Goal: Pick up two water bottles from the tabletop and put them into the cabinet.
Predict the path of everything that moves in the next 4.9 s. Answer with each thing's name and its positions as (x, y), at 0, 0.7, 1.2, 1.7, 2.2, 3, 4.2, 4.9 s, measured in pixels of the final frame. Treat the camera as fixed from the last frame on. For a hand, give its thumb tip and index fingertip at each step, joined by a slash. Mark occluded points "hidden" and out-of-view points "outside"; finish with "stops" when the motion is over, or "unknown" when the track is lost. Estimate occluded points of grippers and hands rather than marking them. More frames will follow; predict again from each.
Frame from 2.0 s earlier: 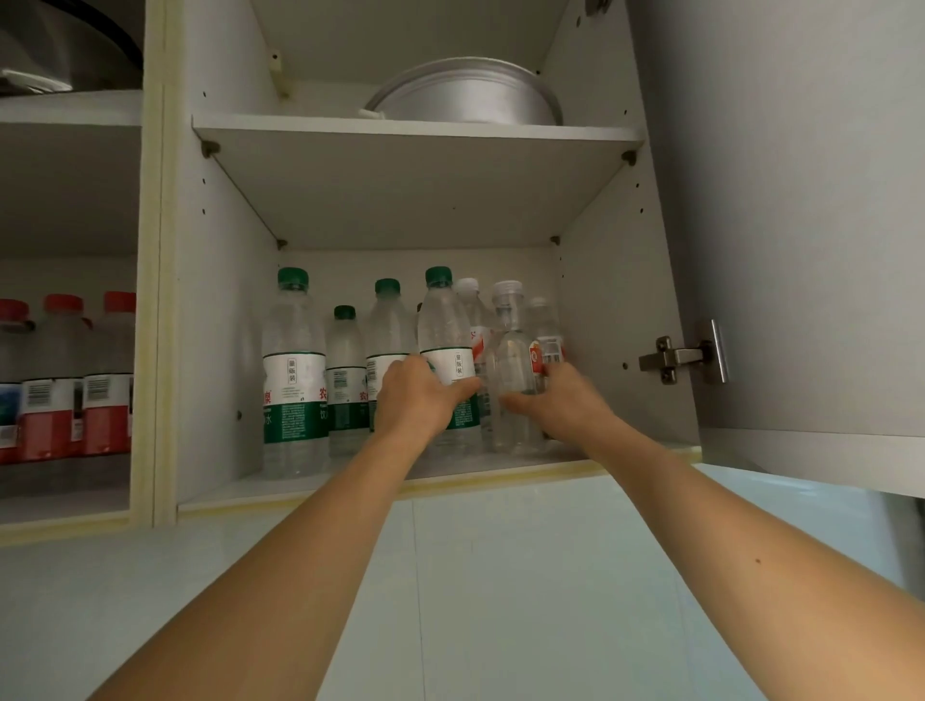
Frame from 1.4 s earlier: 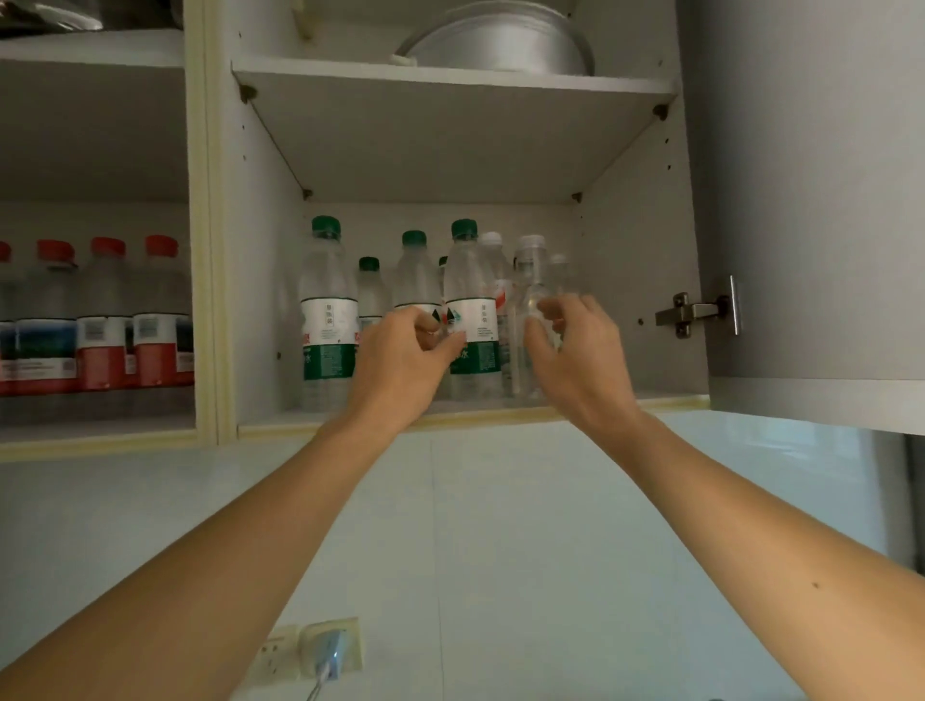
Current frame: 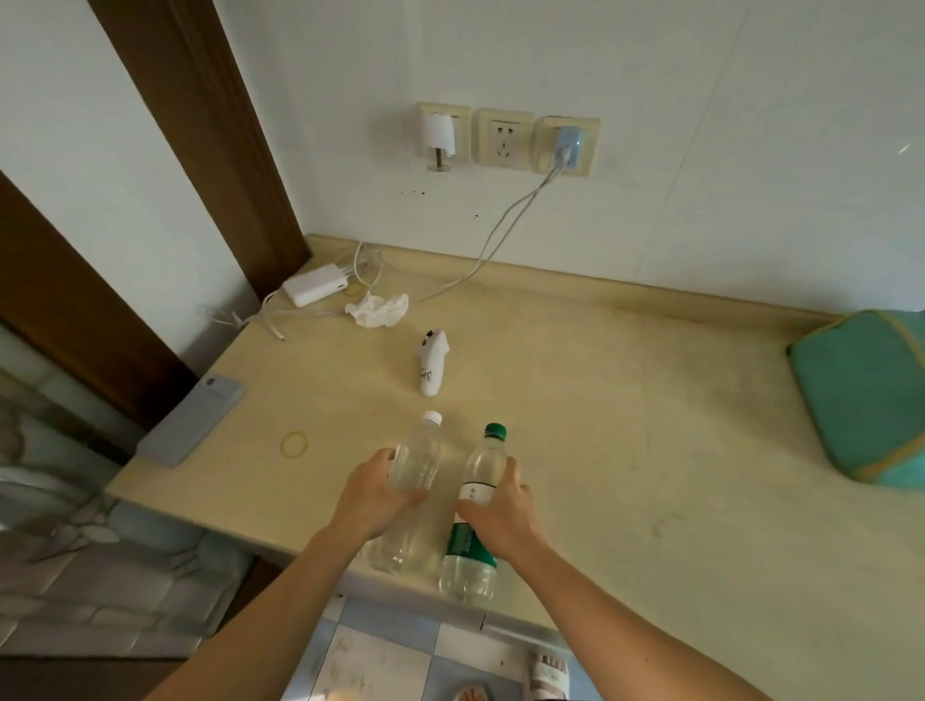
clear white-capped water bottle: (408, 489) (597, 506) (612, 507) (610, 494) (646, 397) (621, 401) outside hidden
green-capped water bottle: (478, 513) (647, 524) (662, 526) (668, 509) (718, 412) (693, 420) hidden hidden
left hand: (428, 490)/(403, 462) (634, 505)/(584, 477) (633, 435)/(592, 416) (622, 414)/(609, 405) (649, 381)/(657, 349) (642, 440)/(618, 392) outside unknown
right hand: (459, 501)/(498, 464) (631, 511)/(662, 473) (657, 444)/(673, 438) (657, 420)/(667, 413) (717, 389)/(734, 353) (662, 445)/(693, 406) outside unknown

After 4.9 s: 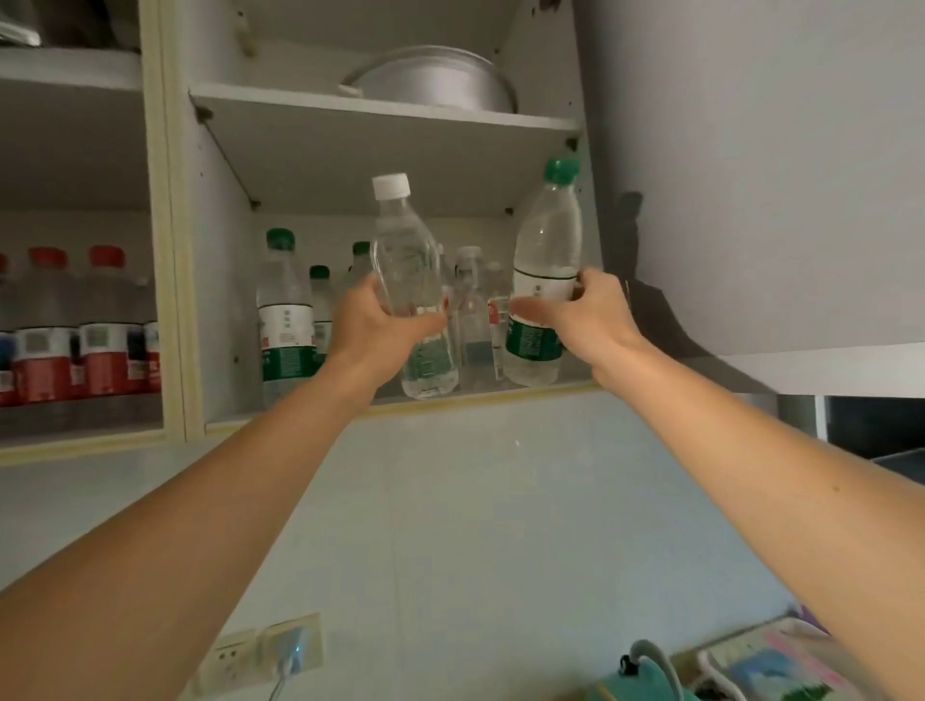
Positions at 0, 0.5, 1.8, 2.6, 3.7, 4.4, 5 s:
clear white-capped water bottle: (412, 286) (449, 309) (479, 311) stops
green-capped water bottle: (545, 275) (528, 297) (543, 306) stops
green-capped water bottle: (285, 318) (285, 318) (285, 318) (287, 324) (268, 333) stops
green-capped water bottle: (361, 282) (361, 282) (361, 282) (371, 325) (318, 329) (320, 321) (320, 321)
left hand: (449, 311)/(421, 281) (475, 317)/(458, 313) (369, 276)/(335, 247) (317, 357)/(305, 252) (284, 358)/(278, 261) (317, 301)/(304, 235) (447, 317)/(413, 233)
right hand: (510, 300)/(541, 277) (502, 314)/(531, 302) (442, 291)/(457, 248) (342, 323)/(381, 280) (307, 340)/(324, 305) (342, 307)/(344, 287) (457, 320)/(499, 265)

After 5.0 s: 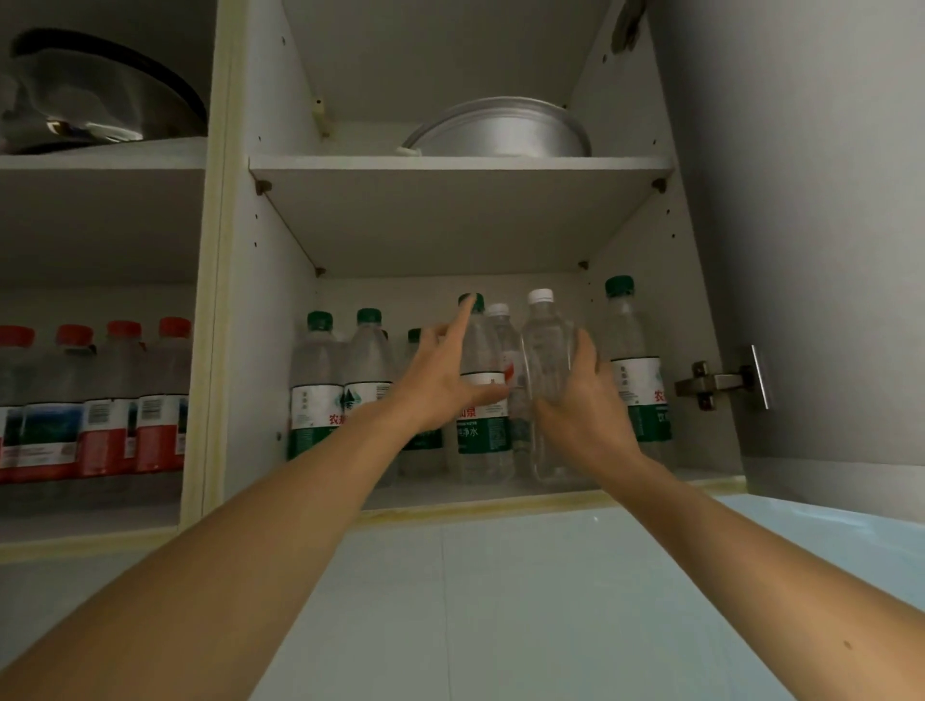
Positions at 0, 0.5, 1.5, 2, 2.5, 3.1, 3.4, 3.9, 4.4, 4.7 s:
green-capped water bottle: (481, 390) (471, 390) (419, 396) stops
clear white-capped water bottle: (551, 386) (546, 387) (469, 396) stops
green-capped water bottle: (634, 373) (634, 373) (634, 373) (634, 373) (634, 373) (626, 373) (617, 381) stops
left hand: (511, 389)/(471, 293) (497, 409)/(483, 314) (446, 415)/(426, 327) (429, 444)/(425, 338) (413, 450)/(411, 336) (465, 426)/(450, 319) (534, 433)/(532, 327) (574, 449)/(573, 348) (585, 446)/(578, 351) (545, 407)/(527, 317)
right hand: (523, 394)/(574, 328) (523, 417)/(555, 362) (456, 422)/(490, 371) (458, 424)/(495, 361) (486, 404)/(491, 380) (593, 411)/(625, 331) (604, 423)/(634, 353) (605, 422)/(631, 368) (615, 413)/(628, 386) (569, 366)/(574, 351)

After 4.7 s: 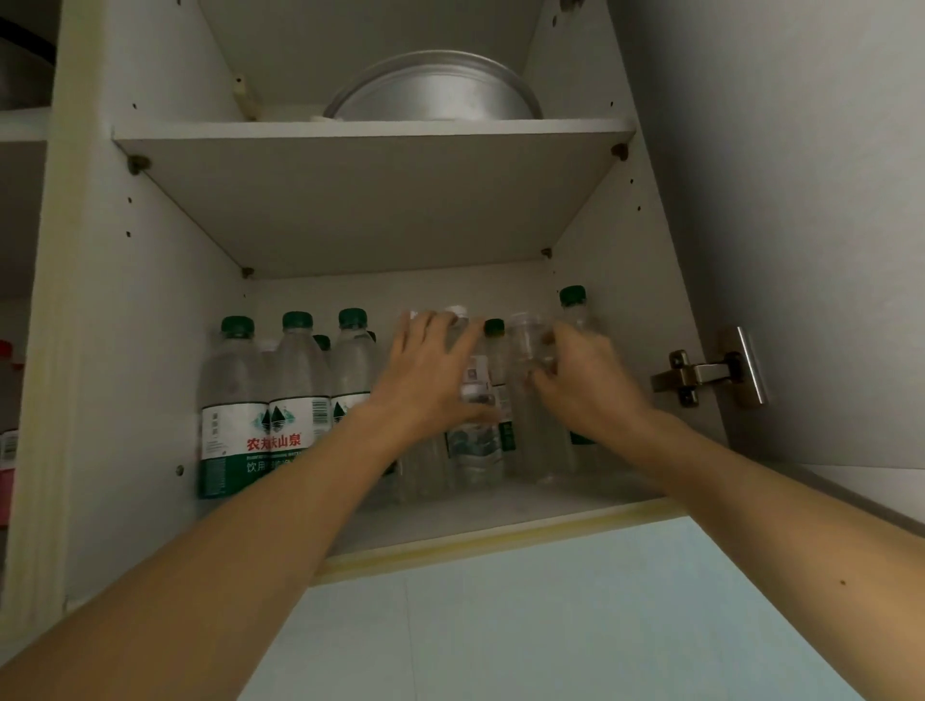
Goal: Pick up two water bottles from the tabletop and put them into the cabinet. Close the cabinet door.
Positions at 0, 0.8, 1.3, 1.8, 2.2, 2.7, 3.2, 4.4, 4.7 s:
left hand: (505, 413)/(480, 311) (441, 452)/(425, 330) (443, 447)/(418, 328) (393, 457)/(393, 316) (441, 426)/(413, 310) (538, 313)/(523, 302) (528, 316)/(521, 313) outside/(838, 16) unknown
right hand: (530, 365)/(535, 347) (450, 366)/(461, 328) (447, 364)/(460, 327) (492, 381)/(490, 334) (561, 399)/(572, 338) (564, 402)/(592, 353) (562, 427)/(587, 384) unknown

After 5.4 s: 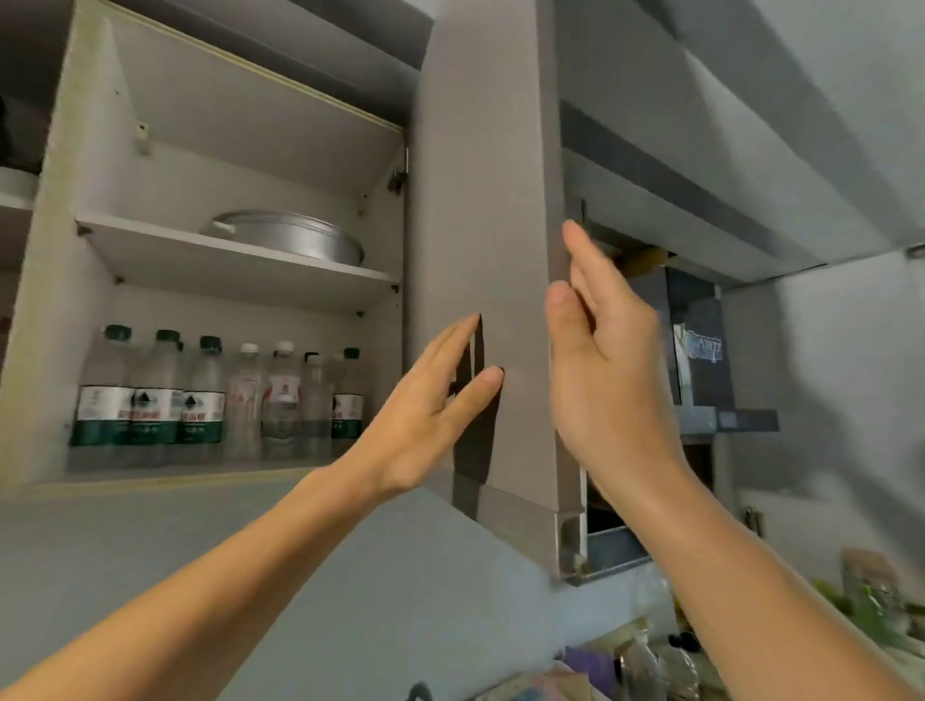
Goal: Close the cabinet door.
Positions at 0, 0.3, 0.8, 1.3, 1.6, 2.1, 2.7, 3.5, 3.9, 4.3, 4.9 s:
grey cabinet door: (484, 275) (336, 251) (189, 263) (204, 292) (221, 317) outside stops
left hand: (499, 369)/(484, 305) (254, 293)/(313, 262) (16, 337)/(1, 247) (58, 380)/(9, 306) (88, 386)/(20, 316) (25, 384)/outside unknown
right hand: (558, 285)/(573, 214) (318, 308)/(327, 258) (108, 394)/(149, 340) (125, 446)/(162, 390) (139, 446)/(170, 397) (115, 453)/(145, 401) outside unknown

